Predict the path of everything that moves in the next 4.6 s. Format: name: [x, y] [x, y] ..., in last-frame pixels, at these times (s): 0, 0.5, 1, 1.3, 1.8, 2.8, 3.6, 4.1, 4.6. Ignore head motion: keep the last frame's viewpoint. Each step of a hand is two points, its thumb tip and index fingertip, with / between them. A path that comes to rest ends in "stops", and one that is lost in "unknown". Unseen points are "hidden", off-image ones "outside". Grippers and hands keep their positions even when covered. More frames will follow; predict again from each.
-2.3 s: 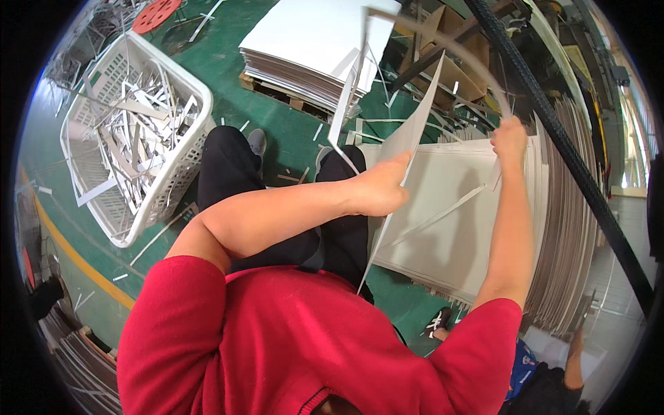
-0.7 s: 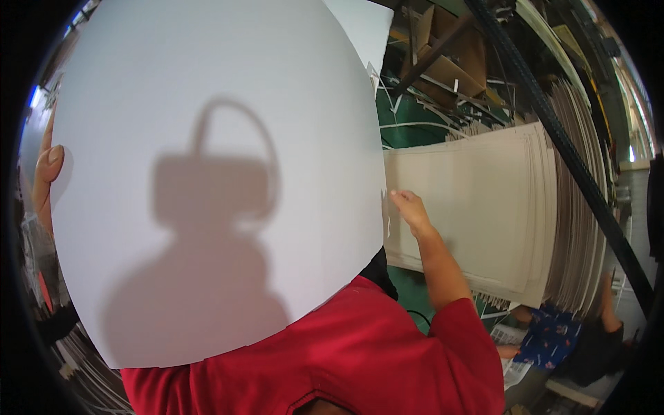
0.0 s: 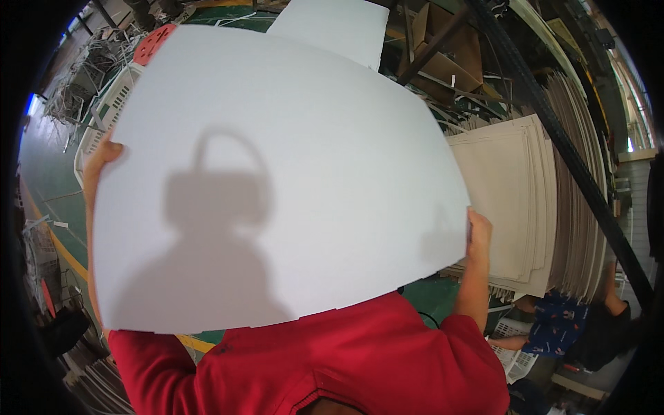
large white cardboard sheet: [275, 176] [304, 140] [291, 142] [309, 164] [305, 69] [307, 37] [326, 35] [326, 49] [326, 51]
bunch of cardboard trim strips: hidden hidden hidden hidden hidden [387, 147] [392, 178] [364, 162] [364, 162]
left hand: [116, 154]/[140, 118] [120, 184]/[137, 166] [138, 225]/[123, 209] [144, 163]/[159, 152] [145, 160]/[162, 135] [308, 79]/[307, 76] [319, 71]/[318, 67] [344, 96]/[346, 99] [256, 62]/[250, 56]
right hand: [467, 208]/[463, 211] [485, 160]/[484, 158] [453, 143]/[448, 144] [482, 189]/[478, 191] [513, 97]/[505, 89] [390, 170]/[396, 165] [390, 199]/[396, 199] [384, 104]/[386, 112] [400, 111]/[402, 118]

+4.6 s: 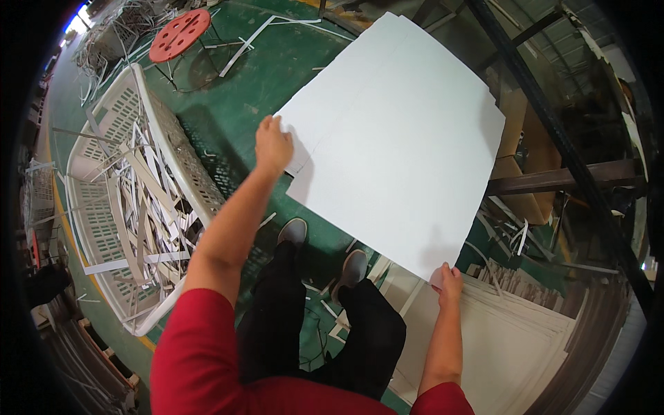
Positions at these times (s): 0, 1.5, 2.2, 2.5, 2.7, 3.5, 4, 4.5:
large white cardboard sheet: [394, 150] [387, 125] [389, 127] [385, 128] [387, 132] [378, 137] [381, 144] [384, 151]
left hand: [287, 134]/[281, 119] [284, 136]/[275, 122] [281, 142]/[272, 125] [280, 143]/[271, 124] [281, 143]/[267, 127] [275, 151]/[261, 132] [279, 146]/[266, 129] [293, 168]/[274, 126]
right hand: [446, 263]/[445, 267] [426, 217]/[441, 219] [423, 216]/[441, 217] [422, 216]/[440, 214] [424, 218]/[442, 217] [421, 211]/[442, 216] [419, 214]/[441, 219] [395, 230]/[429, 215]

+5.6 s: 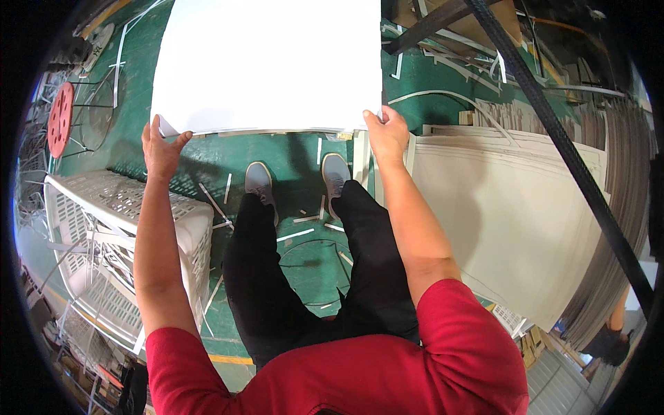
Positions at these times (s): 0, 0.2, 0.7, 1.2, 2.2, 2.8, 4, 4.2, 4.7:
large white cardboard sheet: [270, 54] [269, 54] [270, 57] [269, 60] [280, 45] [270, 45] stops
bunch of cardboard trim strips: [363, 161] [363, 161] [363, 161] [363, 161] [363, 161] [380, 181] [379, 160] [398, 164] [444, 210]
left hand: [188, 134]/[156, 117] [187, 134]/[155, 116] [188, 133]/[156, 115] [187, 133]/[157, 115] [194, 122]/[174, 101] [281, 83]/[263, 60] [279, 84]/[264, 61] [280, 84]/[267, 61] [297, 178]/[281, 154]
right hand: [368, 114]/[381, 108] [367, 110]/[381, 107] [367, 109]/[385, 110] [369, 109]/[387, 111] [364, 116]/[378, 112] [367, 181]/[380, 179] [367, 164]/[372, 169] [382, 169]/[387, 173] [434, 235]/[441, 233]

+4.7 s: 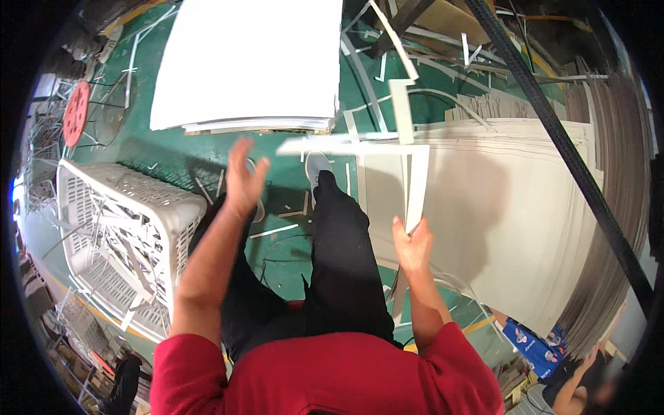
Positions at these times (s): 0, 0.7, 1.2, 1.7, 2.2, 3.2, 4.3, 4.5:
bunch of cardboard trim strips: [413, 197] [232, 332] [172, 373] [163, 347] [220, 333] [249, 312] [133, 313] [126, 311]
left hand: [264, 163]/[250, 142] [168, 286]/[130, 226] [191, 387]/[186, 326] [163, 339]/[166, 305] [153, 319]/[155, 313] [212, 305]/[212, 293] [83, 339]/[83, 335] [60, 319]/[62, 307]
right hand: [395, 219]/[406, 218] [299, 367]/[305, 356] [201, 375]/[209, 331] [186, 360]/[178, 348] [412, 253]/[422, 231] [354, 235]/[357, 217] [277, 299]/[253, 284] [331, 289]/[322, 267]

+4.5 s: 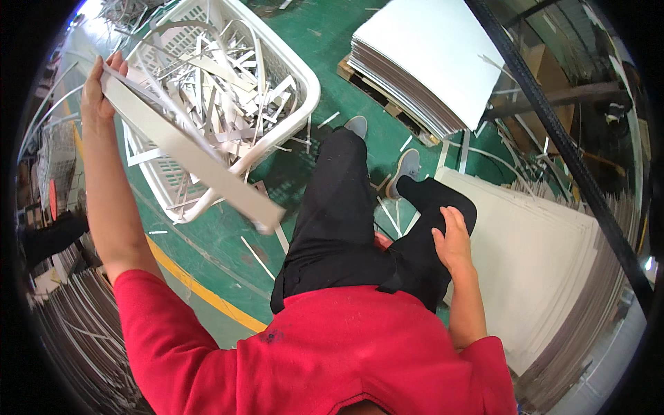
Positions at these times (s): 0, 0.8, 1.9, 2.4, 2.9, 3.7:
large cardboard sheet, white with beige back: [514, 259] [514, 259] [507, 271] [541, 300] [525, 279] [493, 248]
long cardboard trim strip: hidden hidden hidden [525, 282] [505, 240] [523, 261]
left hand: [102, 60]/[116, 55] [347, 122]/[353, 120] [359, 143]/[360, 138] [473, 226]/[468, 210] [490, 258]/[497, 239] [500, 188]/[508, 165]
right hand: [436, 228]/[443, 206] [469, 271]/[479, 265] [515, 320]/[518, 326] [505, 311]/[500, 312] [487, 285]/[479, 291] [493, 302]/[492, 301]

